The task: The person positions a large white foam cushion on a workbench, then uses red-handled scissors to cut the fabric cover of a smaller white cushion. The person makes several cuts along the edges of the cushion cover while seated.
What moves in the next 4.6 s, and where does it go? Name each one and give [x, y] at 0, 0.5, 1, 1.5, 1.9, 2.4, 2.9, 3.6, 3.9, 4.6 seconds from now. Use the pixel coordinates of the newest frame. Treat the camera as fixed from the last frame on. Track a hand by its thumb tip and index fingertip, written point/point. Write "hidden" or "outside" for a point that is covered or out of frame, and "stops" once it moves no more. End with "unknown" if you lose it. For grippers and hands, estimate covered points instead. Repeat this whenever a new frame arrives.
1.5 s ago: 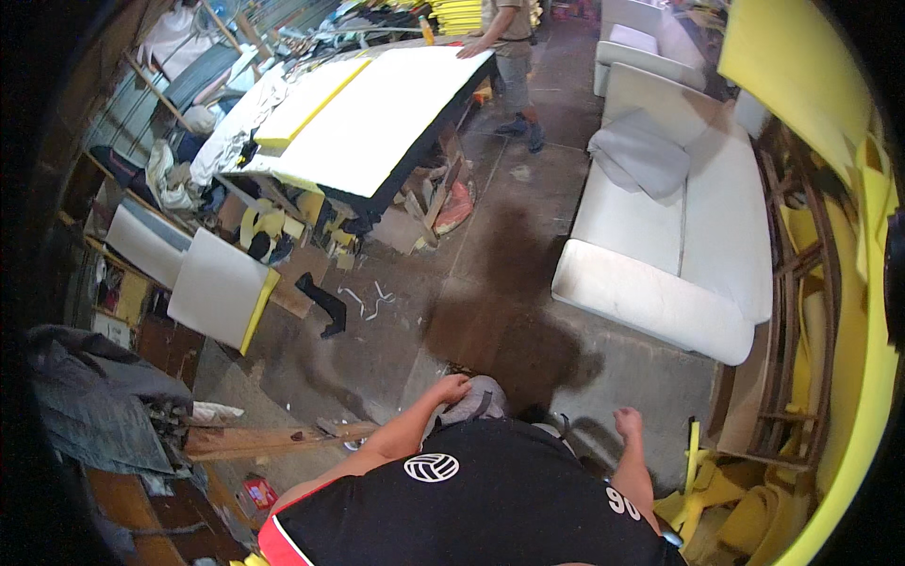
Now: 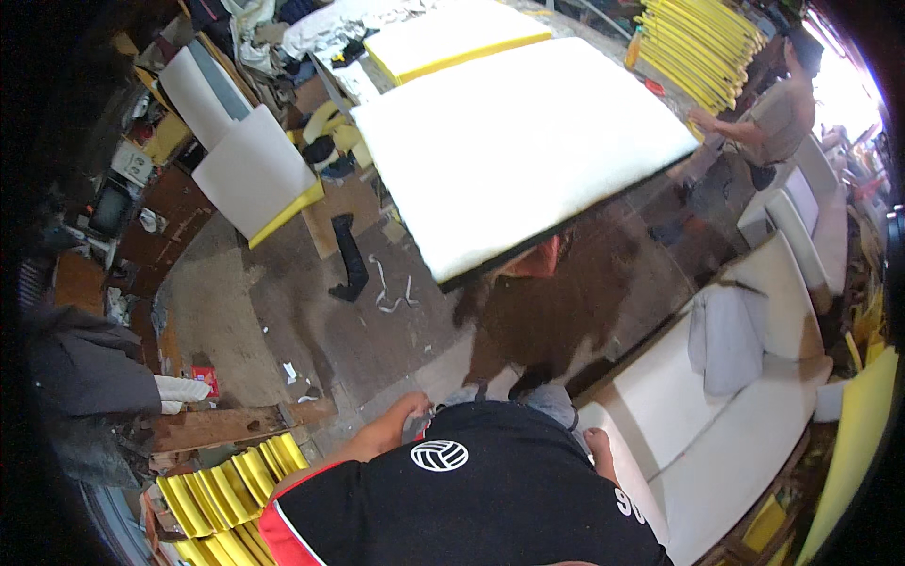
left hand: [429, 408]/[429, 407] [423, 285]/[425, 293] [421, 247]/[420, 272] [422, 255]/[423, 277] [418, 255]/[422, 278] [413, 253]/[417, 278] [408, 254]/[412, 278] [406, 256]/[404, 273] [406, 255]/[403, 270] [408, 251]/[412, 275]
right hand: [581, 431]/[585, 433] [630, 354]/[632, 355] [624, 342]/[626, 343] [619, 207]/[626, 219] [594, 194]/[606, 203] [590, 195]/[601, 205] stops

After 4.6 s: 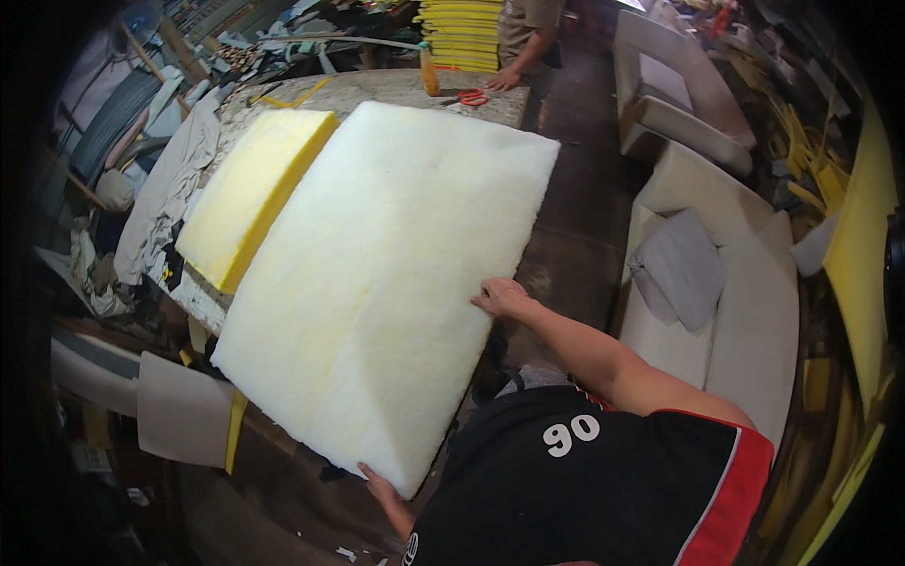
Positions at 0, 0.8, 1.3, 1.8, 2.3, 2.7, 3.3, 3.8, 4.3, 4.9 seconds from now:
right hand: [475, 301]/[489, 298] [482, 296]/[500, 292] [485, 290]/[504, 286] [484, 289]/[502, 283] [486, 287]/[504, 283] [486, 286]/[504, 282] [488, 283]/[505, 278] [487, 283]/[505, 279] [483, 292]/[501, 288] [480, 298]/[496, 293]

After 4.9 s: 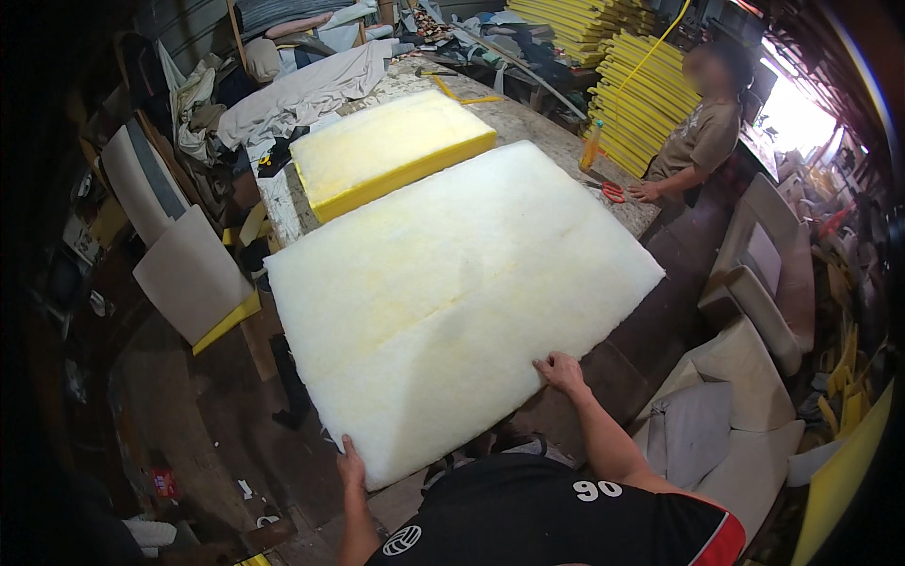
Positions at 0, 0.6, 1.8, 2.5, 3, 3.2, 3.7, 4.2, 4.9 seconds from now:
left hand: [345, 435]/[348, 444] [345, 436]/[351, 445] [343, 436]/[350, 447] [342, 435]/[350, 444] [342, 436]/[344, 443] [343, 435]/[347, 446] [342, 435]/[348, 446] [341, 434]/[310, 427] [528, 329]/[500, 312]
right hand: [537, 363]/[550, 367] [537, 363]/[550, 367] [535, 363]/[549, 368] [537, 363]/[550, 367] [535, 363]/[546, 366] [536, 363]/[548, 366] [534, 363]/[546, 366] [534, 365]/[546, 369] [601, 254]/[598, 257]

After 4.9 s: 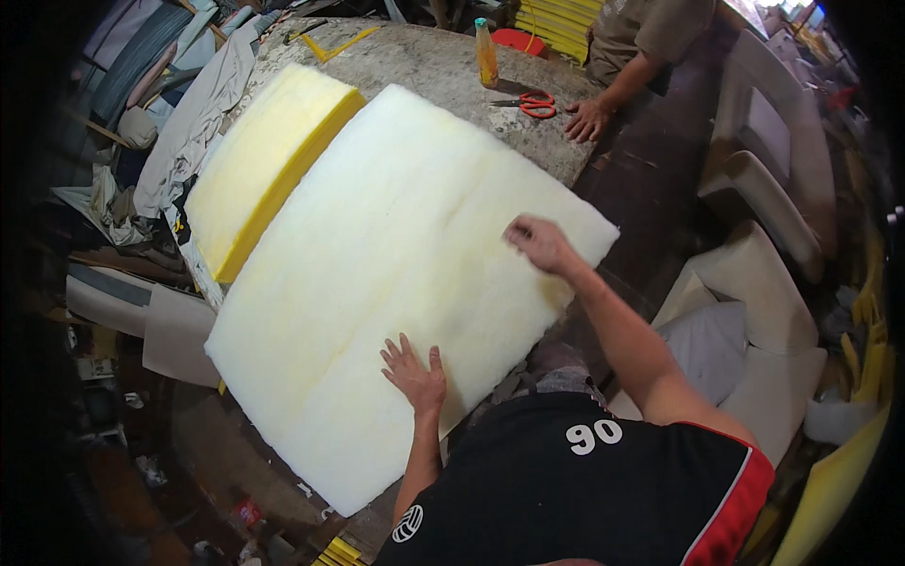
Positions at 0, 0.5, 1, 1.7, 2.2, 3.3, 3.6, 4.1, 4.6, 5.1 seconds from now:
red-handled scissors: [527, 103] [525, 105] [523, 112] [436, 385] [448, 501] [450, 537] [454, 530] [458, 538] [461, 544] [466, 539]
left hand: [435, 350]/[401, 337] [440, 351]/[405, 337] [443, 350]/[407, 338] [446, 371]/[438, 354] [453, 474]/[464, 465] [461, 508]/[461, 499] [466, 508]/[454, 498] [465, 517]/[463, 503] [465, 519]/[463, 507] [474, 516]/[461, 505]
right hand: [508, 236]/[510, 234] [541, 115]/[540, 104] [538, 124]/[539, 117] [481, 384]/[464, 363] [464, 476]/[456, 460] [436, 490]/[435, 482] [455, 481]/[455, 469] [448, 487]/[444, 484] [442, 499]/[443, 490] [464, 490]/[462, 487]

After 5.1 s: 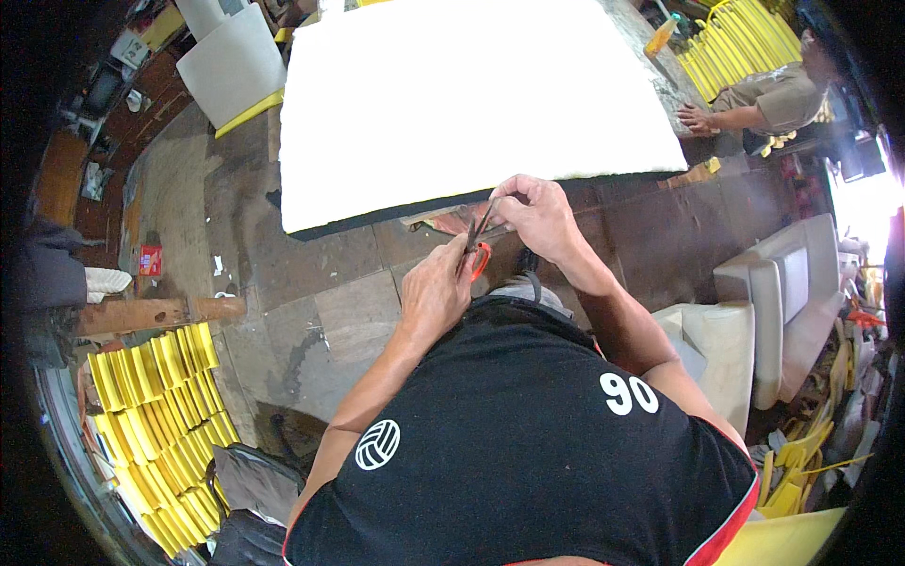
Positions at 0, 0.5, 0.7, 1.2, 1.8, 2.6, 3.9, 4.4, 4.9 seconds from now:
red-handled scissors: [474, 246] [479, 247] [484, 249] [465, 246] [485, 240] [460, 265] [443, 253] [445, 252] [438, 267]
left hand: [473, 258]/[467, 237] [478, 258]/[472, 240] [477, 255]/[472, 251] [467, 251]/[467, 230] [452, 237]/[449, 217] [436, 244]/[437, 253] [409, 247]/[408, 247] [420, 248]/[418, 248] [415, 268]/[411, 267]
right hand: [501, 202]/[496, 204] [506, 203]/[503, 203] [506, 196]/[503, 200] [467, 241]/[466, 216] [484, 234]/[476, 233] [469, 272]/[469, 267] [454, 268]/[451, 255] [457, 265]/[456, 256] [452, 278]/[449, 268]

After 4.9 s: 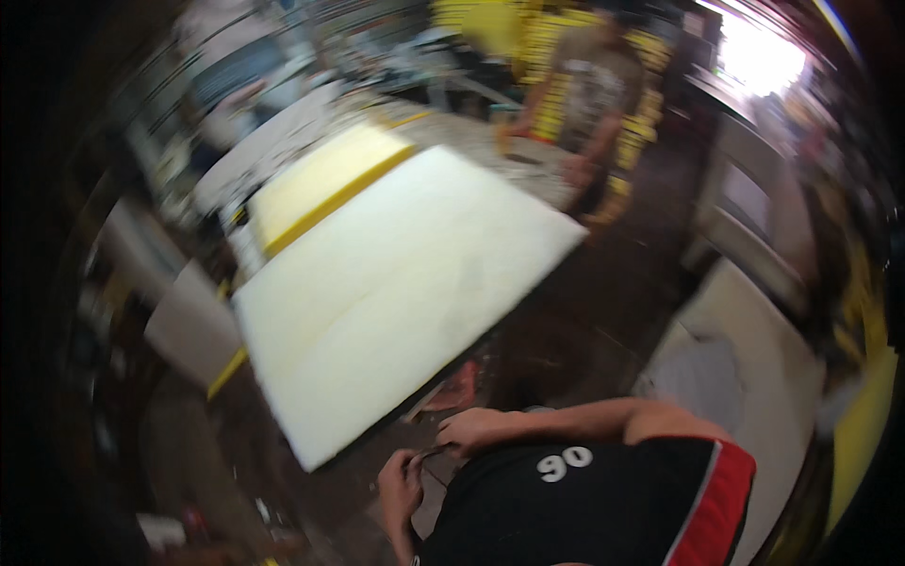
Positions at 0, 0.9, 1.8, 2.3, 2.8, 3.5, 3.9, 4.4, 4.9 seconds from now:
red-handled scissors: [437, 450] [426, 432] [432, 442] [410, 510] outside outside outside outside outside
left hand: [419, 459]/[417, 459] [409, 440]/[406, 442] [427, 459]/[423, 460] [408, 531]/[406, 530] outside outside outside outside outside
right hand: [452, 453]/[447, 446] [431, 418]/[428, 415] [432, 433]/[426, 431] [411, 507]/[407, 500] [384, 564]/[382, 555] outside outside outside outside

